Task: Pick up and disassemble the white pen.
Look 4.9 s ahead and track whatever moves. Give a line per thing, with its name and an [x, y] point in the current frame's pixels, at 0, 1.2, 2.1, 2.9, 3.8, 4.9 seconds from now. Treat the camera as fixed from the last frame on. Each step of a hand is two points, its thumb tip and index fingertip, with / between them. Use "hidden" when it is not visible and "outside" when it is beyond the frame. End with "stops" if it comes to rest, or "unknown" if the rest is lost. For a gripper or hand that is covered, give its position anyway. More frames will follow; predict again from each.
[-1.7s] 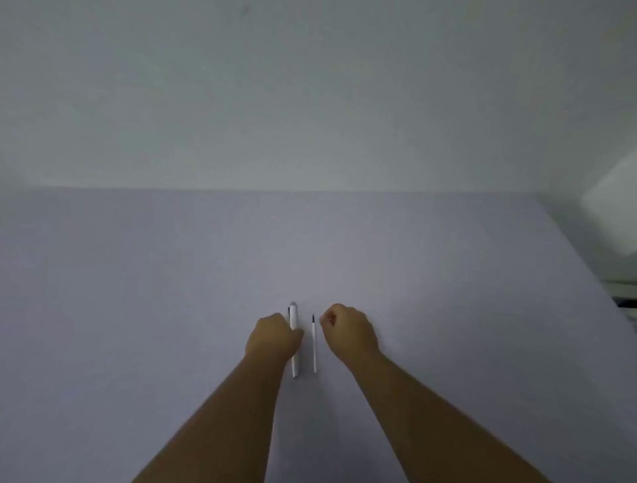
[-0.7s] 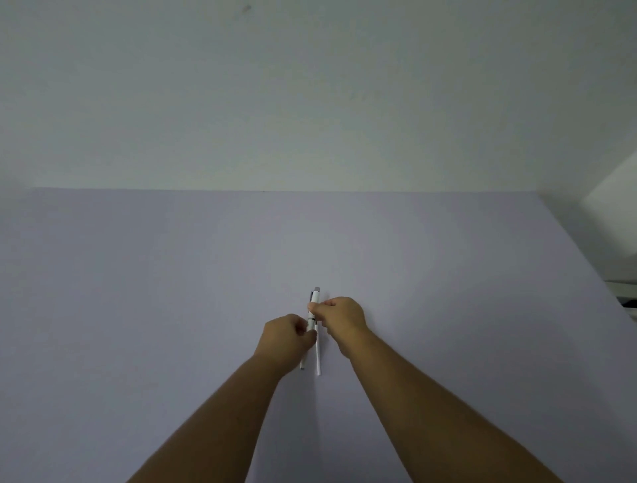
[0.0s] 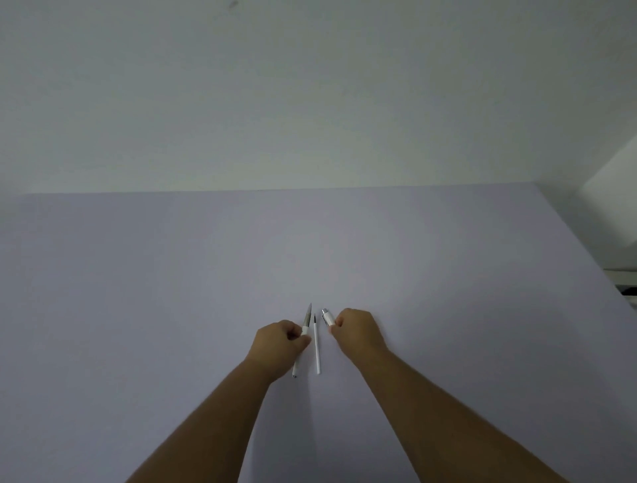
white pen barrel: [301, 350] [301, 326] [299, 320] [299, 315] [299, 312] [298, 329]
silver pen tip section: [308, 317] [319, 303] [319, 297] [318, 295] [320, 291] [342, 316]
left hand: [305, 334]/[301, 340] [304, 316]/[311, 324] [302, 313]/[304, 322] [301, 309]/[305, 318] [301, 306]/[304, 314] [299, 326]/[309, 322]
right hand: [334, 324]/[339, 332] [314, 297]/[311, 301] [311, 299]/[309, 293] [309, 290]/[310, 296] [311, 289]/[309, 290] [348, 323]/[342, 321]

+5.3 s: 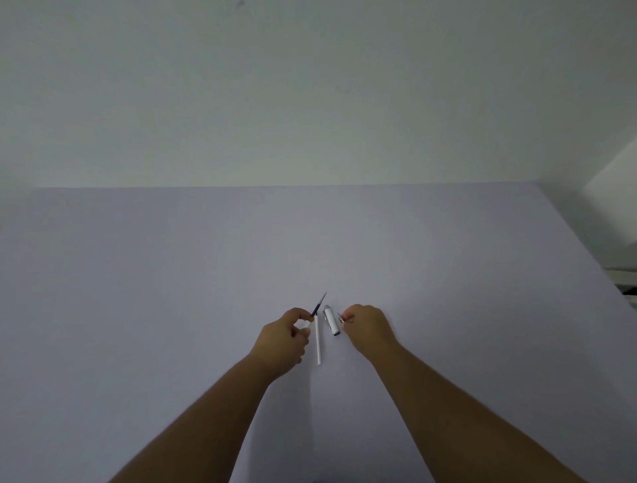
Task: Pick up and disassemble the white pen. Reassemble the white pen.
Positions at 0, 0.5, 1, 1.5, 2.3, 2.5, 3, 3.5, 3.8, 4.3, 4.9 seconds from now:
white pen barrel: [303, 327] [307, 325] [307, 325] [307, 332] [286, 330] [286, 331] [297, 323] [305, 318] [307, 317] [301, 323] [306, 319]
silver pen tip section: [343, 321] [345, 324] [345, 324] [345, 324] [345, 324] [345, 324] [345, 324] [345, 324] [345, 324] [341, 307] [333, 276]
clear pen refill with dark ink: [316, 310] [322, 310] [361, 318] [360, 339] [360, 345] stops
white pen refill: [317, 338] [317, 338] [317, 338] [317, 338] [317, 333] [313, 323] [313, 292] [318, 300] [316, 302] [310, 308] [315, 304]
left hand: [304, 326]/[314, 321] [309, 323]/[318, 318] [308, 325]/[311, 313] [308, 333]/[310, 329] [290, 332]/[287, 329] [289, 334]/[287, 330] [302, 325]/[298, 323] [309, 321]/[307, 317] [312, 321]/[310, 317] [307, 328]/[304, 325] [311, 323]/[308, 320]
right hand: [350, 320]/[345, 321] [344, 303]/[339, 301] [361, 299]/[361, 308] [363, 321]/[365, 328] [326, 331]/[320, 324] [316, 324]/[319, 319] [314, 297]/[310, 301] [326, 279]/[326, 287] [336, 283]/[334, 292] [345, 307]/[347, 313] [332, 275]/[331, 278]

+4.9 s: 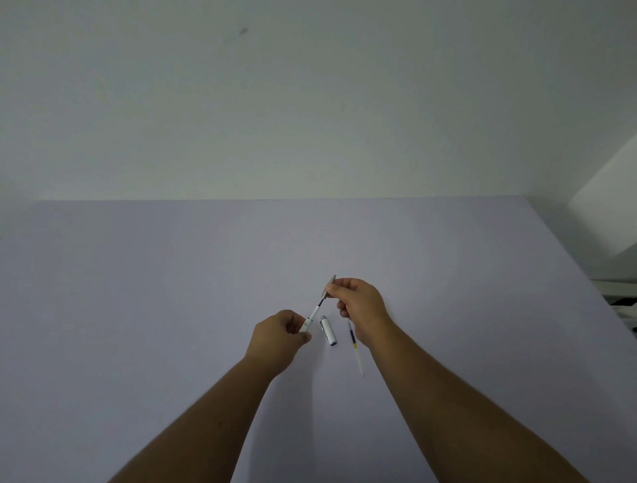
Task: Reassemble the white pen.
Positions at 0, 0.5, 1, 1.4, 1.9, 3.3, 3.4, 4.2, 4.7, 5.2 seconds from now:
white pen barrel: [304, 329] [304, 327] [302, 328] [303, 325] [305, 322] [306, 322] [306, 322] [304, 319] [293, 345] [297, 348]
white pen cap: [328, 331] [328, 331] [328, 331] [328, 331] [328, 331] [328, 331] [328, 331] [328, 331] [325, 324] [321, 286]
silver pen tip section: [329, 286] [334, 282] [322, 292] [315, 303] [317, 302] [319, 301] [319, 301] [315, 300] [302, 310] [309, 314]
right hand: [328, 285]/[328, 288] [332, 281]/[331, 285] [321, 294]/[317, 287] [307, 303]/[310, 305] [303, 292]/[318, 306] [305, 294]/[314, 306] [303, 292]/[313, 306] [305, 282]/[315, 306] [327, 319]/[335, 320] [317, 286]/[317, 290]

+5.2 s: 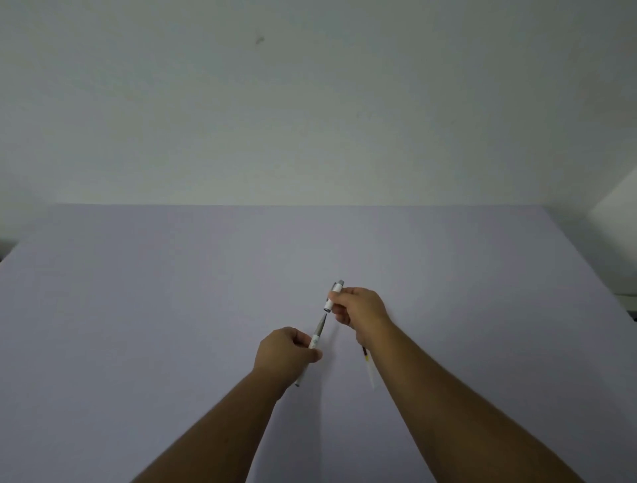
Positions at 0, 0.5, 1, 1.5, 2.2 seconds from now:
white pen barrel: [308, 359] [313, 355] [315, 366] [321, 366] [322, 366]
white pen cap: [333, 297] [324, 314] [320, 327] stops
clear pen refill with dark ink: [367, 359] [367, 359] [367, 361] [348, 356] [349, 355]
left hand: [320, 351]/[312, 347] [323, 345]/[317, 343] [327, 355]/[317, 353] [331, 354]/[318, 355] [334, 353]/[317, 358]
right hand: [329, 296]/[328, 300] [317, 317]/[318, 319] [365, 342]/[369, 345] [349, 339]/[352, 345] [344, 337]/[351, 347]

